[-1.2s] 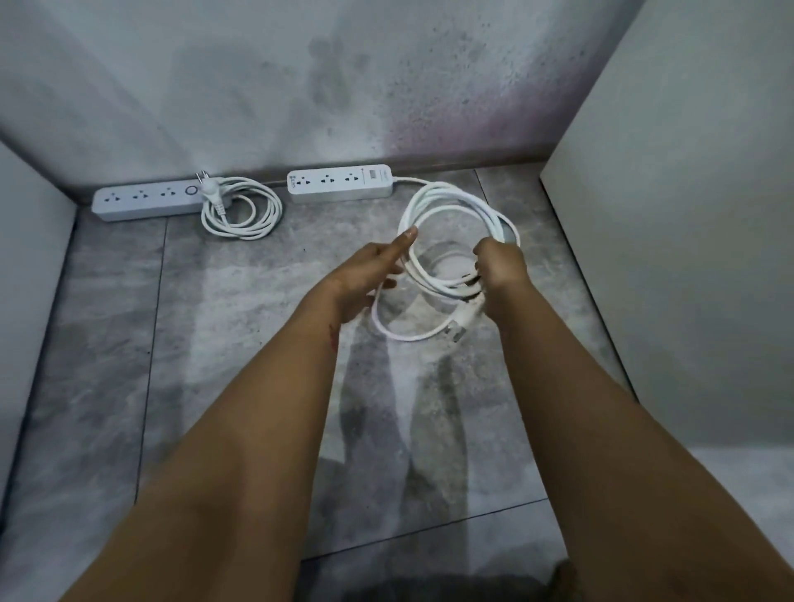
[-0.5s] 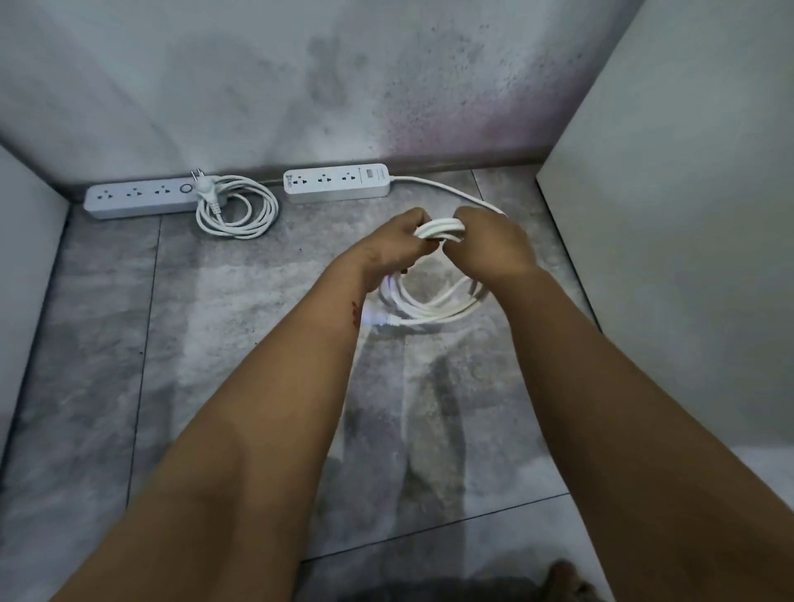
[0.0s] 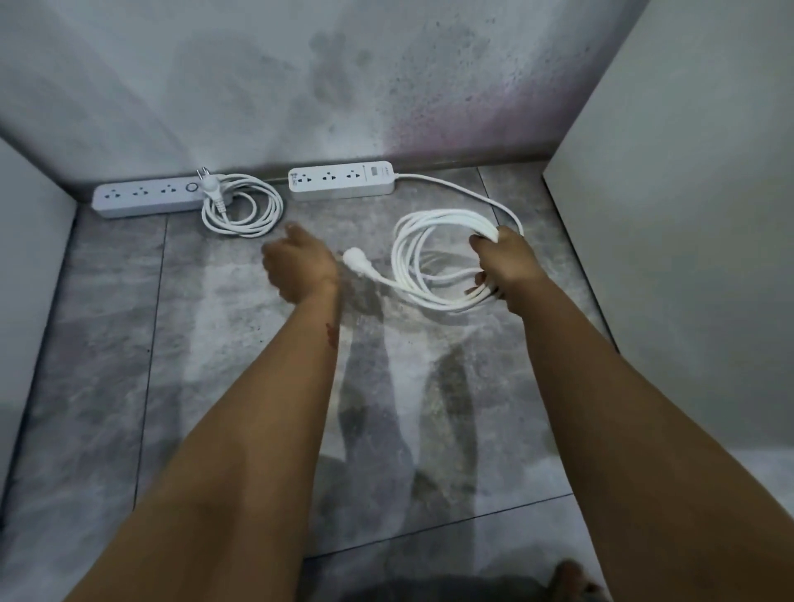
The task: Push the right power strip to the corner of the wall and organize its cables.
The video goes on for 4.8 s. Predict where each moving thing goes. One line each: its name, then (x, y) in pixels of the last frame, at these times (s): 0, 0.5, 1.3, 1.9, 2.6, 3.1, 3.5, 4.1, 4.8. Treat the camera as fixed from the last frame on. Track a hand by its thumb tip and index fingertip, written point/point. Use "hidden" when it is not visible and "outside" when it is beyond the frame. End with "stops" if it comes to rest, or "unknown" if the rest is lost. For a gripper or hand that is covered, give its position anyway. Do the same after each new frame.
coiled white power cable: (444, 259) (441, 253) (462, 253) (471, 228) (474, 235) (462, 230) (454, 192) (441, 184) (441, 183)
left hand: (286, 224)/(289, 246) (375, 201)/(425, 228) (465, 216)/(462, 214) (470, 223)/(452, 201) (457, 223)/(452, 211) (450, 219)/(441, 212) (441, 190)/(419, 172) (441, 204)/(428, 172) (436, 193)/(425, 161)
right hand: (475, 235)/(476, 243) (468, 244)/(465, 249) (477, 217)/(469, 150) (497, 212)/(499, 216) (484, 241)/(509, 252) (480, 234)/(494, 242) (478, 185)/(498, 184) (460, 185)/(471, 154) (457, 185)/(466, 158)

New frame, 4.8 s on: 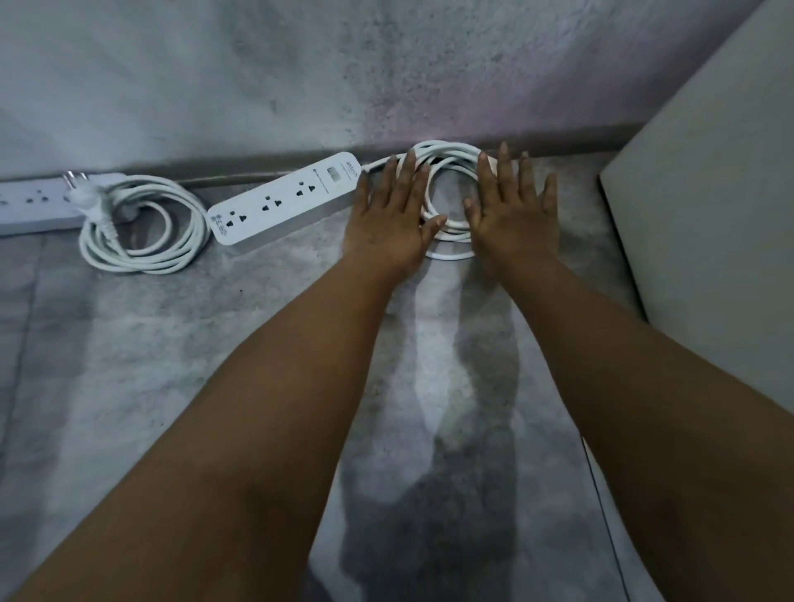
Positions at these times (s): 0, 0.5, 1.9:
white three-socket power strip: (287, 200) (280, 199) (266, 186)
left hand: (438, 212)/(422, 160) (306, 234)/(263, 182) (252, 202)/(228, 156)
right hand: (470, 198)/(486, 154) (379, 230)/(383, 165) (324, 205)/(335, 160)

